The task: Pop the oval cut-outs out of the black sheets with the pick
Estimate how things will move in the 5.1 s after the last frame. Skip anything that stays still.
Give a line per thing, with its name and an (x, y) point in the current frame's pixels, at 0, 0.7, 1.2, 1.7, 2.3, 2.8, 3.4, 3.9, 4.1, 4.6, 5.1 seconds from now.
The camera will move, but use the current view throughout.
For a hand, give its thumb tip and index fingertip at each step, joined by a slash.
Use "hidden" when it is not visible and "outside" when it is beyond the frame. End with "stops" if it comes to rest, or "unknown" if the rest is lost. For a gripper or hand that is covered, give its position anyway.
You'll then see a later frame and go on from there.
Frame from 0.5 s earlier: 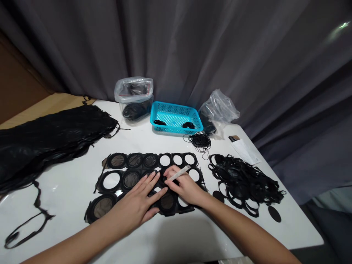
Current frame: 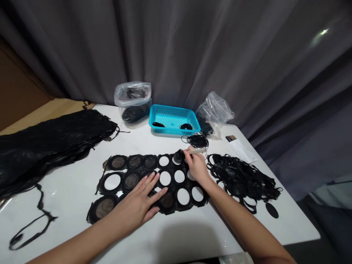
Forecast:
white pick tool: (196, 151) (182, 199) (181, 198) (182, 200) (178, 195) (186, 213) (263, 172) (201, 177) (186, 191) (258, 180) (166, 199)
black oval cut-out: (178, 157) (169, 182) (169, 182) (169, 182) (169, 182) (169, 182) (169, 182) (169, 182) (168, 181) (234, 175) hidden
black oval cut-out: (167, 199) (167, 199) (167, 199) (167, 199) (165, 202) (167, 194) (244, 178) hidden hidden hidden hidden
left hand: (156, 204)/(168, 189) (155, 233)/(166, 214) (155, 232)/(167, 214) (154, 231)/(167, 214) (154, 231)/(166, 214) (153, 230)/(167, 214) (162, 237)/(176, 218) (135, 234)/(144, 214) (131, 237)/(140, 216) (132, 236)/(141, 215) (135, 240)/(147, 220)
right hand: (182, 154)/(180, 159) (169, 206)/(169, 210) (168, 206)/(169, 210) (168, 208)/(169, 211) (166, 205)/(168, 211) (173, 197)/(169, 200) (244, 167)/(249, 175) (186, 175)/(188, 179) (174, 187)/(176, 191) (242, 171)/(243, 176) (153, 209)/(156, 214)

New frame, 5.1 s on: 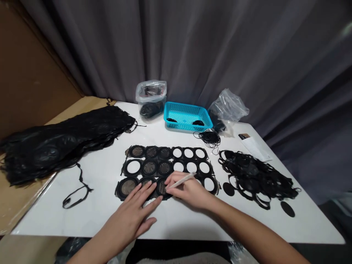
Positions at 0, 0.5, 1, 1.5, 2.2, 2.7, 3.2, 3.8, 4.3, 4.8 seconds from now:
white pick tool: (181, 181) (175, 184) (185, 158) (175, 164) (180, 149) (174, 146) (172, 154) (185, 128) (254, 156) (158, 144)
black oval cut-out: (164, 168) (164, 168) (164, 168) (164, 168) (169, 153) hidden hidden hidden hidden hidden
black oval cut-out: (164, 153) (164, 153) (164, 153) (164, 153) (164, 153) (164, 153) (163, 153) (172, 138) (237, 159) hidden
left hand: (153, 215)/(163, 199) (153, 214)/(164, 198) (155, 208)/(163, 193) (157, 194)/(165, 178) (160, 195)/(165, 178) (162, 176)/(164, 159) (162, 176)/(164, 160) (155, 179)/(158, 161) (147, 176)/(149, 159) (147, 176)/(149, 161)
right hand: (169, 188)/(172, 192) (164, 194)/(166, 197) (175, 158)/(172, 162) (165, 170)/(167, 172) (174, 152)/(173, 156) (164, 153)/(166, 155) (163, 157)/(162, 159) (175, 130)/(177, 135) (238, 154)/(241, 158) (149, 153)/(150, 154)

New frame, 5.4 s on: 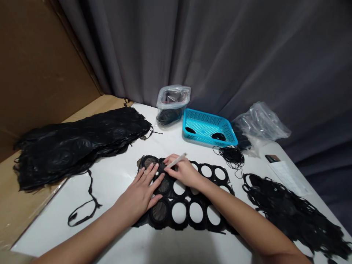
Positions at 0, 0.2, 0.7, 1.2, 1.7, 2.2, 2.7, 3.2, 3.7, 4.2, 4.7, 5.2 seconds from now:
white pick tool: (175, 162) (174, 171) (159, 155) (157, 158) (159, 157) (151, 180) (183, 169) (174, 182) (174, 186) (203, 161) (179, 210) (166, 239)
black oval cut-out: (163, 186) (163, 186) (163, 186) (163, 186) (163, 186) (163, 186) (163, 186) (163, 186) (160, 186) (183, 161) hidden hidden
left hand: (162, 194)/(165, 174) (162, 194)/(165, 175) (145, 188)/(149, 173) (143, 188)/(148, 174) (144, 188)/(148, 174) (144, 188)/(148, 174) (147, 197)/(153, 184) (150, 214)/(161, 198) (150, 213)/(161, 197) (150, 215)/(160, 199) (153, 252)/(159, 228) (152, 250)/(159, 229)
right hand: (164, 171)/(165, 172) (173, 161)/(170, 164) (150, 163)/(149, 166) (148, 167)/(148, 168) (148, 167)/(149, 168) (149, 167)/(146, 171) (171, 169)/(168, 174) (163, 190)/(163, 192) (161, 193)/(162, 197) (186, 163)/(183, 167) (163, 221)/(165, 226) (163, 224)/(159, 229)

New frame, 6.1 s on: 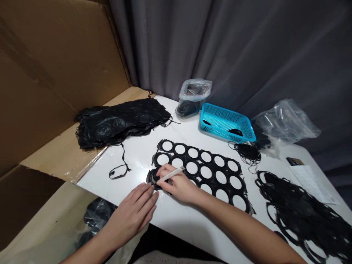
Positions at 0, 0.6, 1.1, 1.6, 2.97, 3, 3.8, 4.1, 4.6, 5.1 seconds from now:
white pick tool: (171, 175) (159, 202) (301, 180) (325, 215) (258, 161) (257, 161) (252, 166) (251, 169) (271, 148) (237, 160)
black oval cut-out: (156, 178) (156, 176) (253, 170) hidden hidden hidden hidden hidden hidden hidden
thin black ring: hidden hidden hidden hidden (241, 158) (241, 158) (239, 159) (237, 158) (252, 146) hidden
left hand: (154, 204)/(160, 195) (154, 203)/(161, 196) (150, 196)/(158, 189) (215, 187)/(225, 184) (225, 187)/(236, 177) (226, 187)/(236, 177) (223, 188)/(235, 178) (225, 189)/(235, 178) (226, 189)/(236, 177) (218, 184)/(221, 173)
right hand: (158, 182)/(161, 186) (159, 184)/(154, 188) (263, 168)/(264, 175) (289, 194)/(287, 203) (245, 160)/(244, 163) (243, 161)/(242, 163) (239, 163)/(237, 166) (237, 166)/(233, 166) (255, 146)/(253, 149) (225, 160)/(225, 162)

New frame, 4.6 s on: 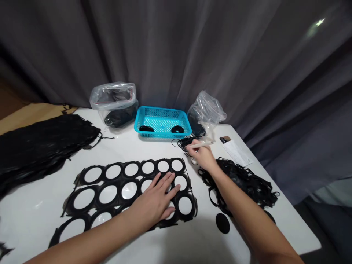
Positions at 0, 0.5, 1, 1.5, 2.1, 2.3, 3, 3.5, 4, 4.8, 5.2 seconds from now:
white pick tool: (200, 145) (177, 167) (178, 171) (174, 164) (207, 191) (206, 208) (203, 227) (221, 176) (189, 217) (208, 172) (183, 187)
thin black ring: hidden (164, 167) (164, 168) (166, 160) hidden hidden hidden hidden hidden hidden hidden
thin black ring: hidden hidden hidden hidden (183, 192) (185, 205) (186, 207) (195, 176) hidden hidden hidden
thin black ring: hidden hidden hidden hidden hidden hidden hidden hidden (169, 212) (194, 168) hidden
left hand: (173, 205)/(179, 186) (164, 203)/(166, 187) (164, 204)/(166, 188) (164, 205)/(167, 188) (170, 234)/(182, 216) (172, 238)/(185, 218) (171, 236)/(185, 217) (168, 241)/(182, 221) (156, 250)/(167, 225) (152, 249)/(166, 229) (162, 235)/(170, 211)
right hand: (189, 147)/(189, 151) (166, 172)/(166, 175) (165, 173)/(165, 176) (173, 160)/(171, 162) (189, 197)/(193, 201) (190, 210)/(192, 215) (188, 220)/(185, 225) (203, 176)/(206, 181) (173, 221)/(174, 229) (197, 171)/(194, 174) (169, 191)/(171, 195)

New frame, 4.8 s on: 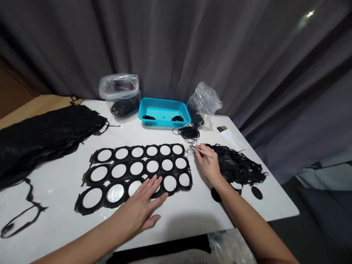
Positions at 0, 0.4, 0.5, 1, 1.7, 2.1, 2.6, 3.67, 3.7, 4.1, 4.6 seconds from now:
white pick tool: (203, 153) (182, 165) (182, 165) (180, 178) (170, 161) (165, 168) (163, 184) (170, 191) (170, 191) (170, 193) (176, 170)
thin black ring: hidden hidden hidden hidden hidden hidden hidden (152, 190) (152, 190) (153, 190) (165, 166)
left hand: (156, 212)/(168, 197) (164, 202)/(170, 184) (164, 202)/(171, 185) (163, 202)/(170, 185) (150, 197)/(155, 182) (149, 199)/(154, 183) (148, 200)/(155, 184) (146, 218)/(153, 201) stops
right hand: (194, 152)/(192, 155) (170, 168)/(171, 172) (170, 169)/(171, 173) (168, 176)/(167, 178) (159, 167)/(160, 170) (155, 174)/(156, 178) (152, 182)/(150, 182) (157, 195)/(157, 201) (156, 195)/(157, 201) (156, 196)/(156, 202) (170, 166)/(167, 168)

